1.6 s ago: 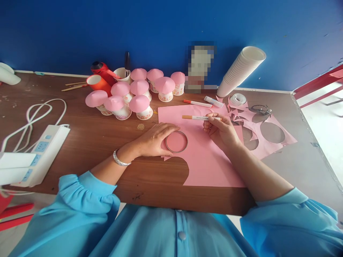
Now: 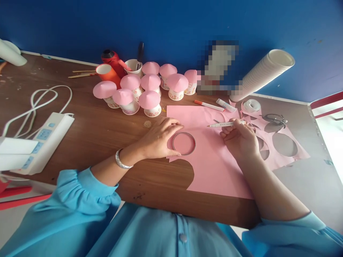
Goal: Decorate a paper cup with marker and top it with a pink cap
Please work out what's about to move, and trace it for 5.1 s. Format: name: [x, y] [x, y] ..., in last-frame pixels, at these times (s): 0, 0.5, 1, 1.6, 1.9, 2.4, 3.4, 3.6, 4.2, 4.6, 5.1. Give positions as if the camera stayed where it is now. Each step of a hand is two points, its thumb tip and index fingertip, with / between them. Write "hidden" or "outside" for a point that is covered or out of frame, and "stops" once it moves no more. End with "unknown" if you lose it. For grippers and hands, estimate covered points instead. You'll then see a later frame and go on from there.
white marker pen: [223, 125] [223, 126] [223, 125] [209, 139] [201, 138] [250, 150] [198, 145] [200, 145] [198, 146] [199, 148] [248, 131]
thin metal ring: [183, 143] [184, 144] [183, 143] [185, 144] [185, 143] [220, 145] [184, 144] stops
left hand: [179, 153]/[184, 128] [180, 157]/[185, 133] [179, 156]/[185, 132] [172, 127]/[174, 127] [174, 126]/[178, 124] [178, 125]/[179, 127] [170, 125]/[174, 128] [169, 125]/[173, 127] [170, 126]/[174, 128] [170, 126]/[173, 128] [179, 153]/[185, 132]
right hand: [235, 119]/[234, 124] [233, 120]/[232, 125] [237, 118]/[234, 125] [197, 155]/[189, 152] [197, 151]/[187, 154] [227, 162]/[215, 162] [192, 157]/[185, 159] [192, 157]/[187, 158] [191, 158]/[186, 159] [193, 159]/[187, 159] [251, 137]/[248, 123]

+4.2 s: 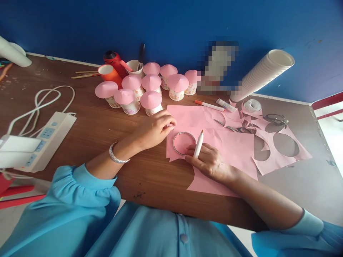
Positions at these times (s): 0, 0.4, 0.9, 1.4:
white marker pen: [198, 145] [199, 147] [247, 129] [232, 119]
left hand: [170, 125]/[174, 127] [170, 125]/[173, 127] [179, 152]/[185, 131] [179, 151]/[183, 130]
right hand: [191, 157]/[185, 158] [193, 158]/[187, 158] [250, 135]/[248, 121] [236, 113]/[234, 122]

